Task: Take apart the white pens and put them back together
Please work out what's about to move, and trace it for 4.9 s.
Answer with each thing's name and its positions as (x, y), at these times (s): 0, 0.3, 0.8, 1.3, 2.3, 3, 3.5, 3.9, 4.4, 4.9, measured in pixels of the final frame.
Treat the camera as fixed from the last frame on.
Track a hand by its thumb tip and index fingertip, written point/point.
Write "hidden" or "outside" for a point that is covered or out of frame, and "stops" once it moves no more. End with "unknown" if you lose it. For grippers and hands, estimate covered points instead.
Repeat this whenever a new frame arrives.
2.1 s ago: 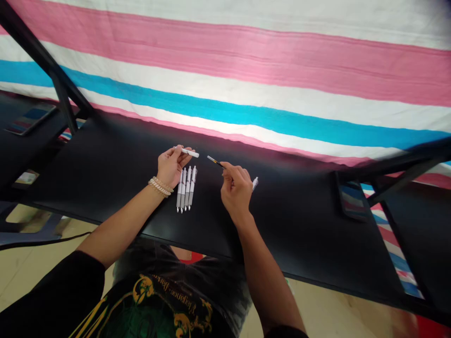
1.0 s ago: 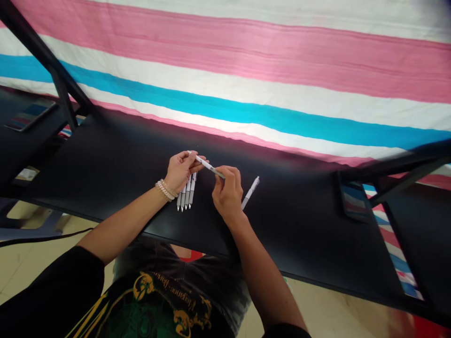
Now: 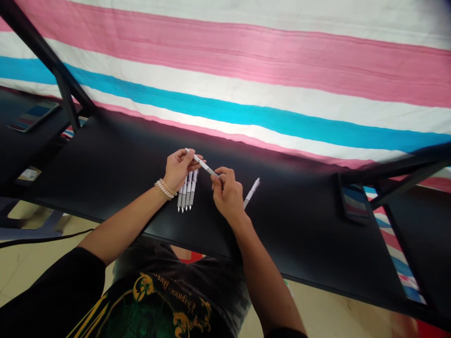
white pen with gray grip: (206, 167) (199, 165) (185, 176) (201, 174) (240, 183) (253, 182) stops
white pen with gray grip: (192, 190) (192, 190) (192, 190) (192, 190) (212, 182) (221, 178) (207, 169) (210, 165) stops
left hand: (197, 149)/(195, 153) (190, 145)/(192, 148) (178, 146)/(184, 151) (193, 149)/(201, 158) (197, 154)/(196, 151) (199, 156)/(197, 152) (200, 154)/(201, 152) (199, 152)/(199, 153) stops
right hand: (214, 176)/(215, 170) (207, 180)/(213, 169) (210, 178)/(215, 168) (197, 192)/(194, 184) (211, 192)/(210, 190) (220, 191)/(217, 189) (214, 175)/(211, 173) (218, 173)/(216, 166) (222, 170)/(219, 165) (221, 172)/(216, 166)

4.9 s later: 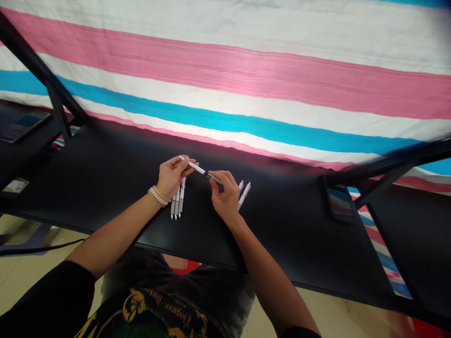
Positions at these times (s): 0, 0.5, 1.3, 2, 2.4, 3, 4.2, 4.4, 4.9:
white pen with gray grip: (201, 171) (197, 168) (201, 172) (199, 172) (177, 180) (178, 181) (223, 182) (235, 186) (235, 186)
white pen with gray grip: (182, 196) (182, 196) (182, 196) (182, 196) (182, 196) (182, 196) (182, 196) (182, 196) (198, 183)
left hand: (189, 159)/(189, 158) (186, 156)/(186, 157) (188, 158)/(189, 158) (189, 158)/(189, 159) (169, 152)/(174, 157) (170, 151)/(178, 156) (181, 156)/(188, 151) (181, 156)/(185, 155) (190, 161)/(188, 154)
right hand: (212, 178)/(207, 172) (217, 178)/(209, 172) (213, 180)/(218, 169) (210, 182)/(209, 174) (202, 186)/(205, 176) (199, 189)/(201, 177) (212, 193)/(207, 193) (189, 200)/(186, 194) (200, 193)/(200, 190)

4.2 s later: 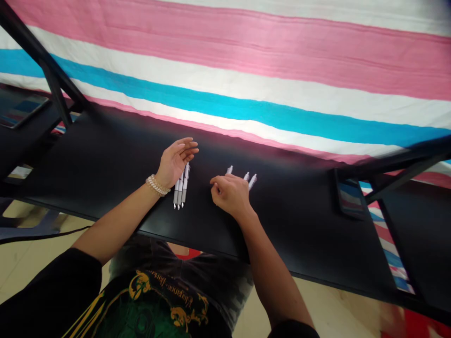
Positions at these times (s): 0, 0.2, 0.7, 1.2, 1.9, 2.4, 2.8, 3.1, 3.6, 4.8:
white pen with gray grip: (228, 173) (241, 177) stops
white pen with gray grip: (185, 186) (185, 186) (203, 173) (204, 166) (202, 161) (199, 158) (194, 154) (193, 153) (205, 163) (201, 164)
left hand: (184, 144)/(192, 140) (184, 144)/(189, 143) (194, 150)/(192, 143) (194, 148)/(196, 149) (191, 146)/(192, 148) (189, 144)/(190, 147) (184, 141)/(185, 146) (184, 141)/(183, 145) (194, 148)/(193, 151) (192, 147)/(192, 150)
right hand: (216, 184)/(211, 183) (193, 190)/(189, 184) (204, 184)/(204, 180) (210, 174)/(206, 176) (213, 172)/(209, 168) (215, 172)/(209, 164) (220, 171)/(213, 163) (219, 171)/(213, 164) (216, 173)/(214, 165) (212, 174)/(214, 168)

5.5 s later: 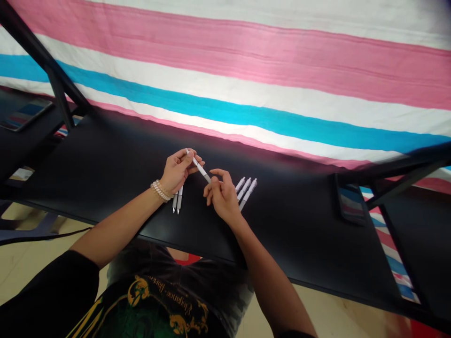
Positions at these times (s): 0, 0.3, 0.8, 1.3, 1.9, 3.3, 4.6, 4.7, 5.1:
white pen with gray grip: (202, 172) (202, 170) (183, 177) (180, 177) (183, 179) (229, 179) (237, 179) stops
white pen with gray grip: (180, 198) (180, 198) (180, 198) (180, 198) (180, 198) (180, 198) (198, 167) (197, 168) (195, 165)
left hand: (195, 152)/(196, 154) (191, 149)/(191, 152) (171, 138)/(186, 152) (173, 143)/(181, 152) (176, 146)/(185, 153) (172, 142)/(191, 143) (191, 150)/(194, 149) (190, 150)/(193, 150) (188, 147)/(190, 149)
right hand: (213, 176)/(210, 173) (215, 176)/(220, 166) (211, 176)/(212, 170) (215, 173)/(215, 171) (212, 176)/(213, 173) (208, 191)/(203, 188) (208, 171)/(204, 180) (205, 174)/(205, 171) (209, 171)/(208, 170)

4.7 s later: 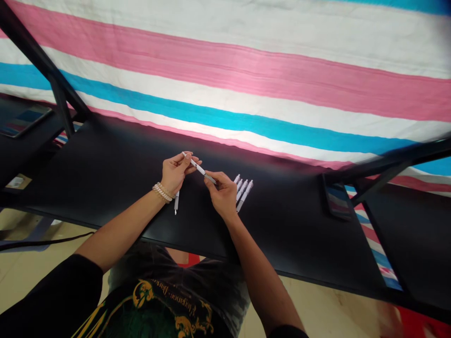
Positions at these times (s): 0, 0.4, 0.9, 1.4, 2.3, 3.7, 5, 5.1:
white pen with gray grip: (202, 171) (200, 168) (200, 168) (200, 168) (203, 171) (188, 177) (199, 180) (205, 180)
left hand: (191, 154)/(194, 155) (189, 152)/(191, 154) (190, 153)/(191, 155) (191, 153)/(192, 155) (191, 154)/(191, 157) (185, 148)/(190, 153) (190, 151)/(205, 165) (191, 152)/(204, 159)
right hand: (206, 177)/(206, 174) (210, 174)/(208, 173) (211, 174)/(208, 170) (209, 175)/(204, 170) (212, 178)/(208, 172) (209, 178)/(214, 169) (195, 194)/(192, 193) (202, 193)/(197, 192)

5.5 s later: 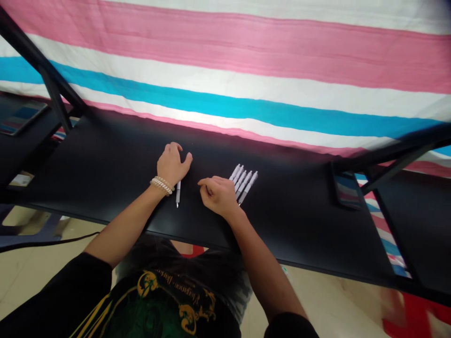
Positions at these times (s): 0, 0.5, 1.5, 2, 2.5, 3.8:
white pen with gray grip: (178, 192) (176, 198) (205, 165) (203, 160) (200, 160) (207, 163)
left hand: (189, 153)/(183, 150) (190, 163)/(194, 161) (194, 148)/(192, 149) stops
right hand: (205, 186)/(199, 186) (176, 202)/(181, 195) (208, 171)/(208, 165) (210, 171)/(209, 165) (212, 174)/(207, 170) (216, 171)/(214, 162)

